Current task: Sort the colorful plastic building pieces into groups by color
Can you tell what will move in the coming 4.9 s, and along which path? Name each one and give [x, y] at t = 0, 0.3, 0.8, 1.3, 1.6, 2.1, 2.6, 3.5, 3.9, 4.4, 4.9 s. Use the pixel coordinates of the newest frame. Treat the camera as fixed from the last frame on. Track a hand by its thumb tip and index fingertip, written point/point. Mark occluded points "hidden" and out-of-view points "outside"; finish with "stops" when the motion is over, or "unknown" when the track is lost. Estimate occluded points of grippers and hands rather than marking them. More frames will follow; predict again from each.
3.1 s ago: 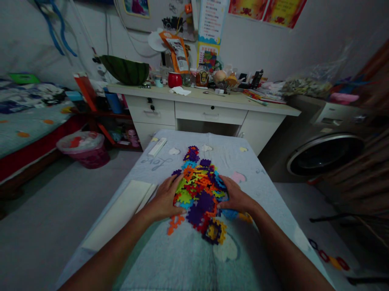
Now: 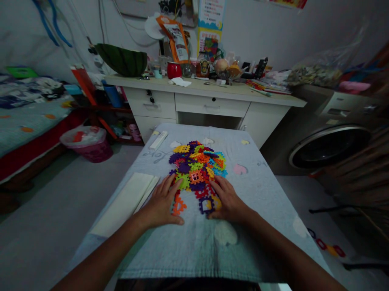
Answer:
yellow window tile: [210, 172] [210, 172] [209, 180] [212, 177] [212, 181] [213, 181] [213, 178] [213, 171] stops
purple square tile: hidden hidden hidden hidden hidden hidden hidden hidden hidden [213, 156] [223, 141]
left hand: [180, 223]/[181, 181] [192, 199]/[185, 171] [192, 175]/[187, 160] [187, 174]/[184, 165] [187, 176]/[185, 167] [188, 178]/[186, 167] [190, 186]/[188, 167] [195, 197]/[190, 166] [198, 189]/[193, 172] [181, 151]/[178, 148] [181, 153]/[176, 151]
right hand: [208, 221]/[209, 182] [206, 200]/[205, 182] [205, 163]/[206, 162] [208, 184]/[212, 166] [208, 188]/[212, 169] [209, 191]/[213, 171] [203, 184]/[206, 166] [214, 159]/[211, 157] [218, 159]/[215, 154] [215, 161]/[212, 155] [226, 140]/[228, 138]

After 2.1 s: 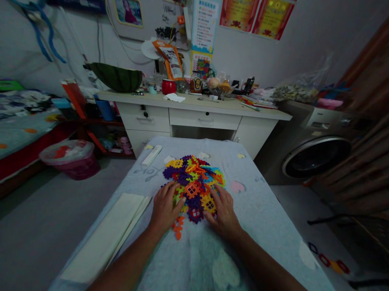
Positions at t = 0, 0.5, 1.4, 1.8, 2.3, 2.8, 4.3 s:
yellow window tile: [209, 203] [208, 200] [207, 192] stops
purple square tile: hidden hidden hidden hidden [208, 171] [217, 155] [207, 151]
left hand: [182, 197]/[181, 185] [184, 206]/[182, 185] [190, 220]/[184, 183] [193, 211]/[188, 191] [175, 167]/[172, 164] stops
right hand: [205, 212]/[209, 189] [199, 203]/[201, 183] [210, 175]/[207, 173] [214, 175]/[210, 169] [211, 177]/[208, 170] [221, 154]/[222, 152] [187, 155]/[187, 151]

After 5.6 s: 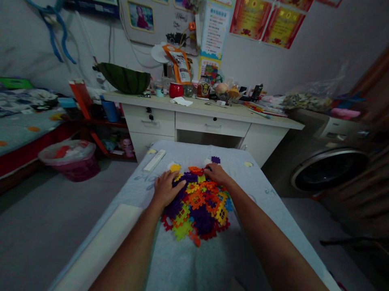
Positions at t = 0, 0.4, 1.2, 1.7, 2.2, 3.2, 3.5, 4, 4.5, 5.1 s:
pile of colorful plastic building pieces: [198, 202] [197, 207] [194, 212] [195, 215] [195, 214] [195, 220] stops
purple window tile: hidden hidden hidden hidden [209, 194] [209, 194] [197, 203] [210, 175] [215, 159] [211, 160]
left hand: [184, 181]/[180, 174] [182, 178]/[185, 178] [180, 179]/[180, 175] [186, 185]/[185, 179] stops
right hand: [205, 170]/[205, 169] [202, 178]/[200, 180] [190, 190]/[187, 179] [209, 190]/[199, 186] [222, 183]/[216, 177] [207, 194]/[205, 189] [200, 206]/[193, 196] [215, 174]/[214, 173] [219, 163]/[216, 159] [213, 166]/[210, 156]

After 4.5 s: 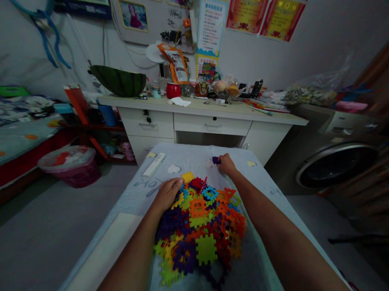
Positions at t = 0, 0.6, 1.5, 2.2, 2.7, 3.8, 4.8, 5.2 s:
red triangle piece: [204, 183] [204, 183] [209, 181] [205, 183] [210, 177] hidden [243, 167] [240, 164]
right hand: [221, 164]/[218, 160] [215, 167]/[211, 158] [215, 178]/[212, 177] [208, 187]/[204, 185] [213, 177]/[215, 173] unknown

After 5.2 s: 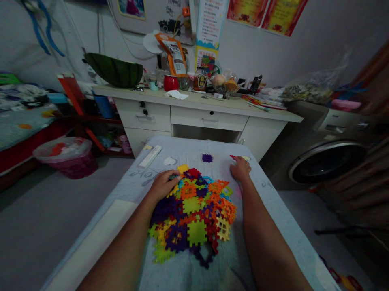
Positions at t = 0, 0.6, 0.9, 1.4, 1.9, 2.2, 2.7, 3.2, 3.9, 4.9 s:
orange triangle piece: [222, 184] [222, 184] [222, 184] [222, 185] [244, 166] [242, 178] hidden hidden [247, 180] [247, 180]
lime green frame piece: hidden hidden hidden [228, 192] [228, 192] [228, 192] [228, 192] [236, 189] [255, 194] [256, 203]
left hand: [180, 177]/[180, 175] [180, 177]/[180, 175] [180, 177]/[180, 175] [180, 177]/[180, 175] [180, 177]/[180, 175] [180, 177]/[180, 175] [178, 171]/[179, 173] [180, 176]/[180, 174] [180, 177]/[179, 174] [181, 201]/[177, 187]
right hand: [231, 166]/[231, 159] [209, 166]/[207, 162] [218, 177]/[214, 175] [227, 183]/[224, 182] [247, 168]/[244, 167] [245, 183]/[243, 177] [233, 189]/[228, 182] [238, 187]/[240, 184] [260, 196]/[258, 194] [231, 213]/[229, 205]

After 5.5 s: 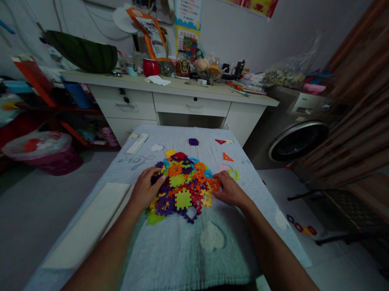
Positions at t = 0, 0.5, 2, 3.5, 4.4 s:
orange square tile: [215, 184] [228, 159] [228, 157] hidden [228, 156]
yellow frame piece: hidden [212, 185] [223, 180] [239, 196] [239, 196]
left hand: [164, 176]/[162, 171] [156, 180]/[161, 169] stops
right hand: [214, 191]/[212, 179] [228, 166]/[228, 160] [225, 185]/[221, 180] [220, 151]/[221, 149] [229, 162]/[226, 153]

